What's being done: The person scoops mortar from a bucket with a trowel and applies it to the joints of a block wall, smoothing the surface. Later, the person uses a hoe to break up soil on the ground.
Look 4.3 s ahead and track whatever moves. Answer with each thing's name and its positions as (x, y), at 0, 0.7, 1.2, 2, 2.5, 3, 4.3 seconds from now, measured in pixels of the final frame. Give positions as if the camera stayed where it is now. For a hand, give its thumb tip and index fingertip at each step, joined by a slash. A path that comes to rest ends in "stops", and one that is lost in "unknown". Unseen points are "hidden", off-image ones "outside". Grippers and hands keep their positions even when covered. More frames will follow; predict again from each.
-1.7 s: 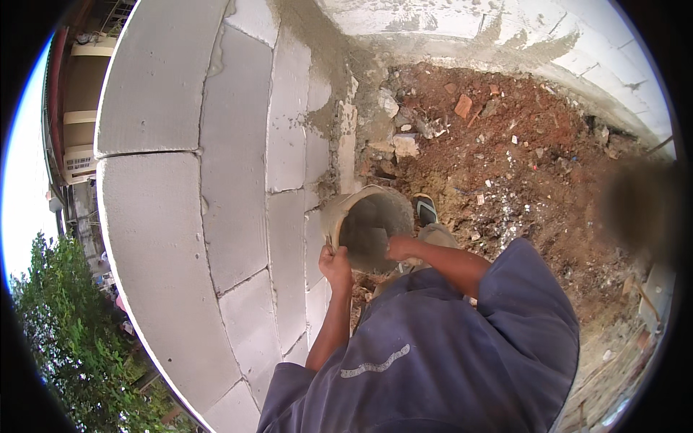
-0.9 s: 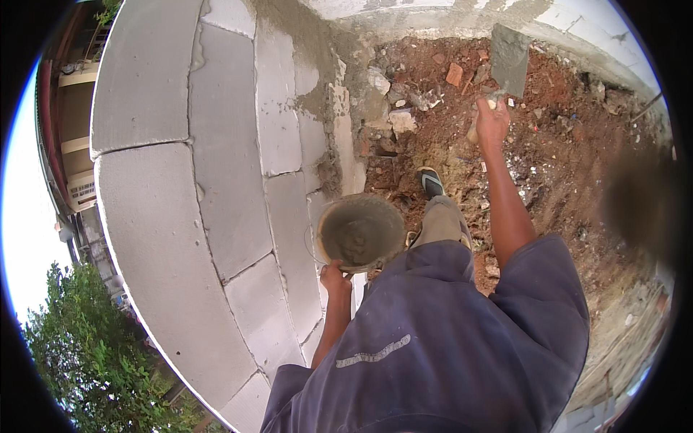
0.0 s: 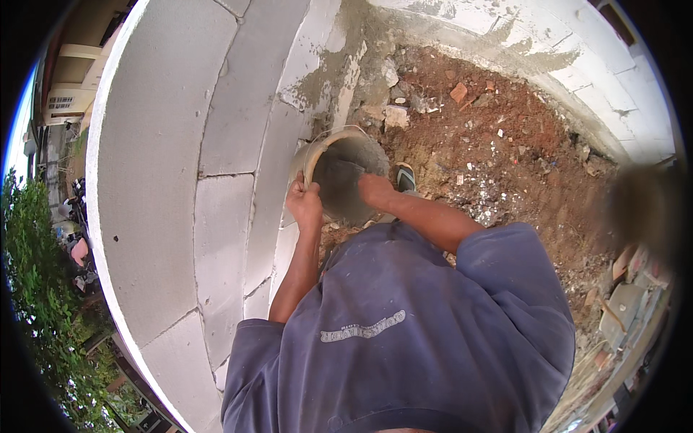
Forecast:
mortar-coated plastic bucket: (342, 176) (344, 165) (333, 195) (333, 222) (333, 195) (347, 174) (350, 166)
wooden-handled square trowel: (349, 176) (357, 180) (454, 133) (352, 208) (362, 181) (353, 185) (367, 107)
left hand: (314, 186)/(308, 194) (306, 180)/(297, 188) (313, 217)/(307, 218) (310, 234)/(307, 231) (320, 198)/(308, 175) (308, 178)/(298, 185) (318, 184)/(312, 189)
right hand: (369, 187)/(370, 182) (374, 202)/(379, 203) (448, 161)/(445, 161) (369, 230)/(376, 220) (371, 202)/(380, 199) (365, 209)/(361, 210) (368, 140)/(373, 135)

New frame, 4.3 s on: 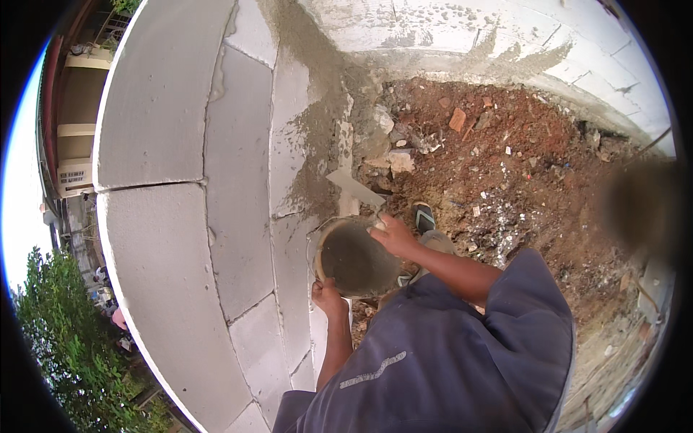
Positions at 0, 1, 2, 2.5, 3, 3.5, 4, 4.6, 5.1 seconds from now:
mortar-coated plastic bucket: (358, 257) (360, 221) (353, 244) (355, 231) (353, 219) (347, 208) (360, 237) (352, 237) (347, 213)
wooden-handled square trowel: (364, 195) (371, 228) (387, 116) (374, 212) (380, 203) (366, 223) (542, 78) (377, 224) (371, 196)
left hand: (332, 280)/(327, 288) (337, 240)/(332, 249) (326, 268)/(320, 276) (325, 242)/(320, 254) (336, 226)/(332, 236) (317, 231)/(311, 239) (326, 250)/(320, 258) (325, 249)/(322, 249) (330, 226)/(315, 205)
right hand: (370, 234)/(375, 221) (387, 249)/(385, 250) (384, 135)/(392, 129) (398, 235)/(399, 217) (389, 225)/(392, 218) (388, 241)/(375, 241) (496, 99)/(501, 89) (399, 253)/(398, 230) (385, 226)/(381, 206)

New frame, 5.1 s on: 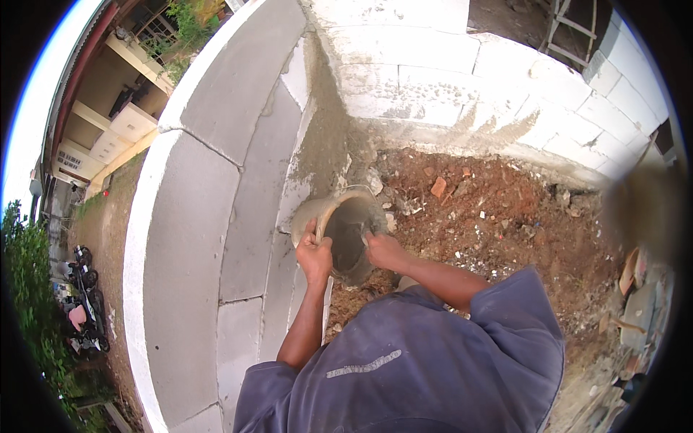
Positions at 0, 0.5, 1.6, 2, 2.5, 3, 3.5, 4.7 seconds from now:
mortar-coated plastic bucket: (342, 232) (347, 216) (355, 211) (355, 217) (351, 258) (343, 259) (349, 227) (357, 214)
wooden-handled square trowel: (361, 228) (379, 214) (363, 253) (358, 233) (521, 109) (339, 200) (348, 243) (368, 233)
left hand: (327, 240)/(316, 222) (322, 224)/(319, 230) (341, 211)/(337, 216) (324, 232)/(320, 237) (321, 267)/(316, 269) (316, 267)/(311, 270) (324, 235)/(318, 242) (330, 217)/(323, 224)
right hand: (370, 255)/(367, 239) (395, 238)/(400, 226) (373, 247)/(371, 251) (377, 247)/(363, 252) (486, 128)/(497, 123) (346, 241)/(350, 227) (367, 256)/(360, 242) (390, 241)/(390, 224)

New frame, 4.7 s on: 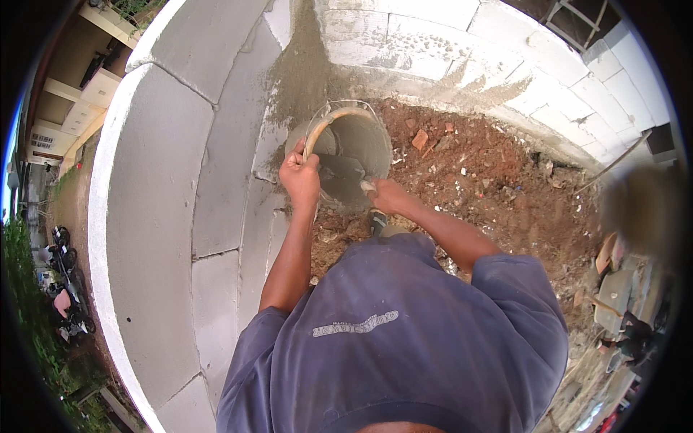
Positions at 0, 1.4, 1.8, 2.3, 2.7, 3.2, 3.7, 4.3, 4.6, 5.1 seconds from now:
mortar-coated plastic bucket: (342, 156) (320, 205) (320, 195) (330, 167) (337, 175) (323, 163) (321, 205) (324, 195) (326, 168) (331, 168)
wooden-handled square trowel: (351, 179) (517, 44) (326, 114) (343, 141) (339, 201) (332, 175) (550, 83) (364, 173) (363, 146) (334, 197)
left hand: (312, 158)/(306, 166) (287, 213)/(281, 219) (289, 208)/(282, 216) (298, 166)/(292, 175) (311, 164)/(305, 174) (283, 170)/(282, 181) (286, 208)/(286, 210) (289, 194)/(291, 201) (292, 158)/(300, 170) (292, 161)/(294, 151)
right hand: (375, 188)/(374, 170) (461, 40)/(486, 49) (330, 165)/(336, 144) (365, 166)/(360, 145) (352, 208)/(346, 213) (358, 192)/(348, 198) (500, 70)/(520, 82) (392, 200)/(388, 177) (396, 176)/(393, 157) (351, 205)/(347, 215)

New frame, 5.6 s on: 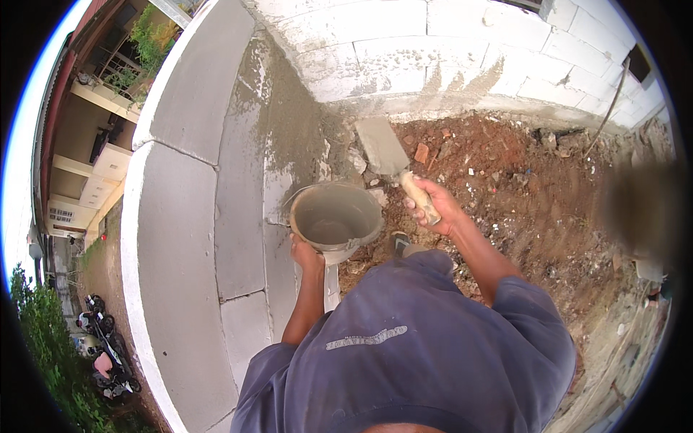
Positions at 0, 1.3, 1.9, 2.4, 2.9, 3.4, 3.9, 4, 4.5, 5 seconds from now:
mortar-coated plastic bucket: (336, 219) (366, 261) (345, 270) (360, 279) (355, 274) (356, 283) stops
wooden-handled square trowel: (390, 158) (510, 329) (495, 211) (494, 251) (487, 282) (478, 270) (476, 281) (475, 281) (473, 282) (467, 283)
left hand: (292, 233)/(304, 226) (381, 256)/(368, 247) (319, 278)/(325, 286) (336, 289)/(345, 295) (333, 289)/(341, 296) (329, 291)/(339, 295) (328, 296)/(337, 301) (329, 296)/(338, 300) (333, 294)/(338, 300) (333, 291)/(337, 298)
right hand: (416, 179)/(402, 183) (488, 329)/(488, 336) (487, 241)/(488, 245) (495, 277)/(496, 280) (478, 306)/(481, 307) (471, 302)/(473, 298) (466, 308)/(468, 305) (465, 309)/(467, 305) (463, 309)/(464, 305) (459, 309)/(459, 306)

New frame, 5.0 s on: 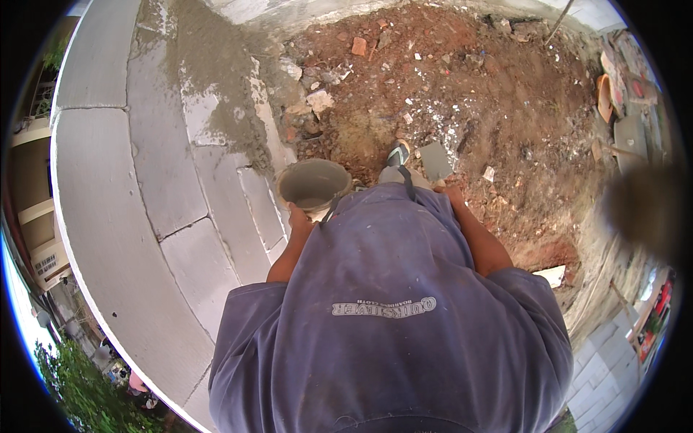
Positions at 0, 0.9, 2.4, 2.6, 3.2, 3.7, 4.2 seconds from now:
mortar-coated plastic bucket: (314, 186) (319, 176) (348, 153) (342, 163) (334, 172) (344, 145) (359, 113)
wooden-handled square trowel: (436, 166) (451, 172) (371, 149) (358, 158) (351, 167) (357, 151) (374, 123)
left hand: (289, 199)/(297, 207) (291, 179)/(303, 189) (313, 169)/(328, 173) (304, 184)/(318, 184) (293, 189)/(306, 188) (301, 148)/(315, 149) (325, 108)/(332, 109)
right hand: (434, 195)/(433, 192) (440, 195)/(444, 198) (393, 170)/(397, 168) (374, 178)/(375, 178) (363, 180)/(366, 184) (427, 168)/(423, 174) (448, 190)/(450, 196)

